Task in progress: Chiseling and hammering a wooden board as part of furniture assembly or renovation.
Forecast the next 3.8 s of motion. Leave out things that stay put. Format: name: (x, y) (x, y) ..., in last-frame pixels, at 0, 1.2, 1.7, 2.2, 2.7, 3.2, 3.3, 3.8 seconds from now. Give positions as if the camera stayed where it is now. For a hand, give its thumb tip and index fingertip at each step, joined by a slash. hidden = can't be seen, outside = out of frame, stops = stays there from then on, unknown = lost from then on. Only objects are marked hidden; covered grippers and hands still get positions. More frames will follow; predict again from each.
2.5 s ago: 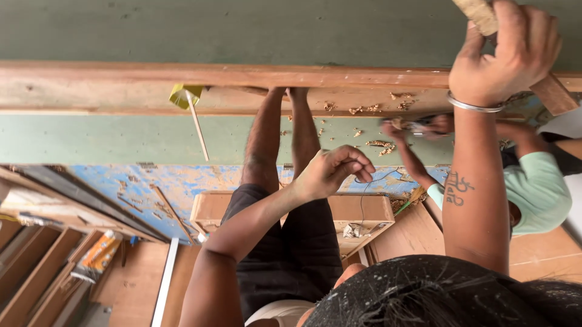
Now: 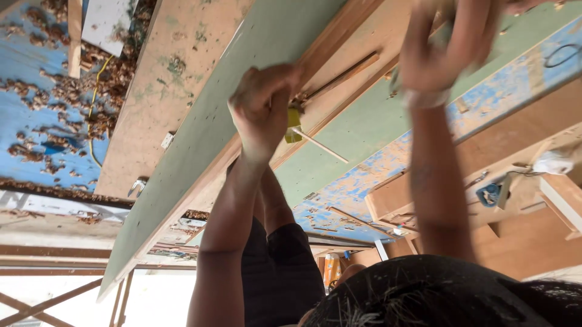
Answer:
hammer with wooden handle: hidden (340, 149) (343, 143) (362, 125) (350, 136) (344, 132) (359, 154) (373, 136)
left hand: (286, 76)/(293, 75) (305, 101)/(306, 100) (299, 86)/(303, 85) (290, 97)/(304, 88) (295, 96)/(298, 93) (296, 94)/(295, 93) (292, 95)/(292, 92) (303, 116)/(294, 105)
right hand: (417, 28)/(444, 17) (335, 175)/(338, 166) (335, 167)/(338, 158) (363, 163)/(382, 155) (351, 169)/(362, 160) (350, 168)/(358, 158) (355, 179)/(366, 173) (356, 176)/(375, 164)

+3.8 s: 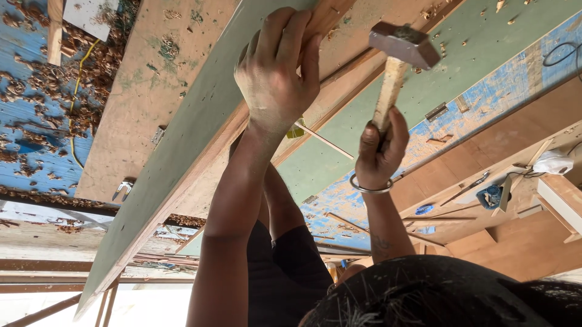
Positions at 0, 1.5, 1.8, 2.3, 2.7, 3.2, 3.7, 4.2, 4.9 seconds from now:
hammer with wooden handle: (393, 77) (371, 74) (399, 105) (382, 78) (392, 112) (379, 77) (397, 72) (379, 56) (370, 128)
left hand: (316, 32)/(306, 13) (312, 34)/(307, 13) (313, 32)/(309, 10) (315, 35)/(314, 16) (313, 38)/(314, 18) (316, 33)/(313, 17) (316, 28)/(308, 15) (317, 27)/(311, 8) (346, 132)/(354, 125)
right hand: (371, 129)/(394, 110) (366, 115)/(383, 98) (372, 119)/(385, 105) (375, 128)/(391, 110) (377, 137)/(389, 114) (374, 117)/(385, 100) (386, 121)/(404, 106) (381, 106)/(393, 86) (346, 150)/(351, 141)

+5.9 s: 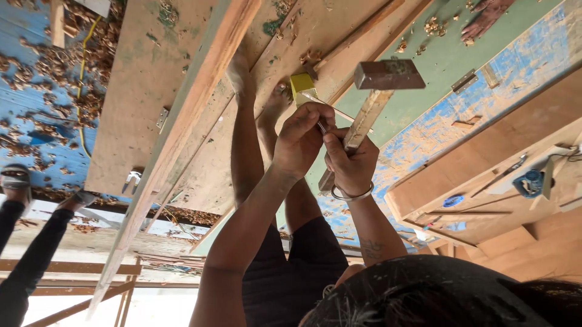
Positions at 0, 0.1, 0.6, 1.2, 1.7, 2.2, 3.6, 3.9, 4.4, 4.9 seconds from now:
hammer with wooden handle: (370, 111) (372, 110) (372, 108) (379, 109) (372, 108) (360, 105) (343, 76) (375, 69) (364, 64) (390, 91)
left hand: (313, 114)/(326, 113) (317, 113)/(328, 113) (315, 100)/(338, 110) (330, 124)/(330, 118) outside outside outside (264, 4)/outside (272, 19)/outside (270, 20)/outside
right hand: (329, 136)/(329, 137) (327, 137)/(327, 138) (327, 136)/(327, 135) (341, 132)/(339, 133) (343, 132)/(342, 134) (336, 129)/(338, 129) (338, 105)/(343, 86) (355, 120)/(378, 105) (352, 122)/(373, 104) (359, 124)/(383, 115)

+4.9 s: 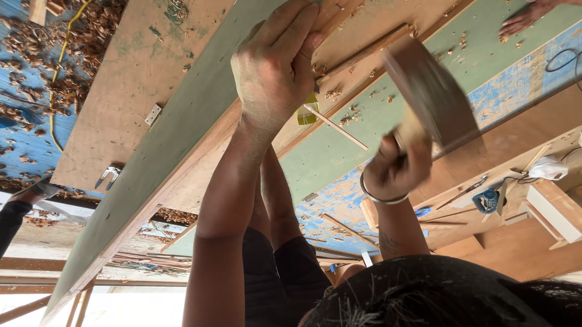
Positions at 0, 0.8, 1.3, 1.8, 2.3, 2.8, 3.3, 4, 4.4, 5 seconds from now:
hammer with wooden handle: (423, 109) (425, 135) (373, 60) (426, 119) (370, 60) (405, 84) (384, 53) (375, 121) (389, 109) (384, 117)
left hand: (317, 33)/(313, 6) (315, 35)/(313, 12) (317, 45)/(311, 4) (308, 42)/(310, 2) (323, 32)/outside (320, 26)/outside (324, 21)/(322, 14) (330, 108)/(338, 100) (349, 121)/(359, 109) (359, 142)/(362, 138)
right hand: (389, 136)/(416, 131) (382, 132)/(385, 121) (371, 114)/(385, 99) (384, 135)/(409, 131) (376, 114)/(389, 101) (386, 128)/(410, 117) (385, 105)/(399, 81) (342, 135)/(347, 129) (356, 132)/(361, 120) (354, 143)/(356, 142)

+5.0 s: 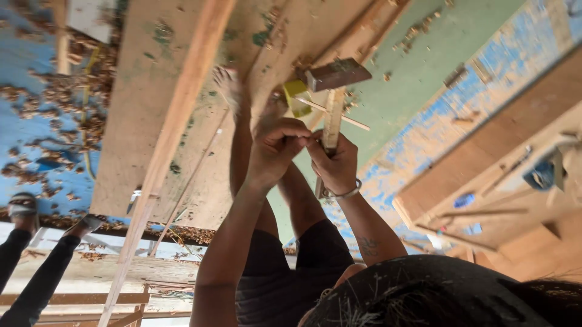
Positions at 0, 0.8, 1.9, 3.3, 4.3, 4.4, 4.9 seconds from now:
hammer with wooden handle: (334, 114) (335, 127) (270, 73) (321, 70) (299, 88) (323, 121) (284, 76)
left hand: (307, 139)/(309, 136) (193, 67)/(195, 62) (219, 43)/(209, 33) (234, 65)/(211, 42) stops
right hand: (309, 141)/(311, 140) (317, 150)/(318, 150) (293, 115)/(287, 97) (314, 122)/(331, 101) (299, 124)/(305, 108) (302, 134)/(314, 128) (300, 119)/(308, 106)

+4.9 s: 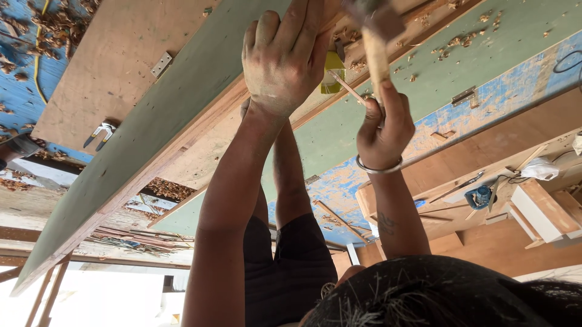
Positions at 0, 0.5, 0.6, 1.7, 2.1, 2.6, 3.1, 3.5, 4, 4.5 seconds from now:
hammer with wooden handle: (376, 53) (410, 80) (429, 129) (391, 72) (382, 55) (423, 122) (354, 125) (336, 143) (353, 152) (345, 150)
left hand: (319, 29)/outside (321, 30)/outside (321, 31)/outside (322, 28)/outside (331, 32)/outside (329, 63)/(327, 48) (335, 120)/(343, 109) (300, 142)/(310, 133) (314, 167)/(314, 158) (239, 105)/(247, 105)
right hand: (376, 106)/(397, 94) (382, 117)/(400, 100) (390, 125)/(401, 113) (388, 112)/(397, 99) (381, 107)/(395, 92) (377, 126)/(401, 117) (335, 136)/(341, 135) (313, 160)/(317, 155) (318, 165)/(317, 166) (320, 165)/(321, 165)

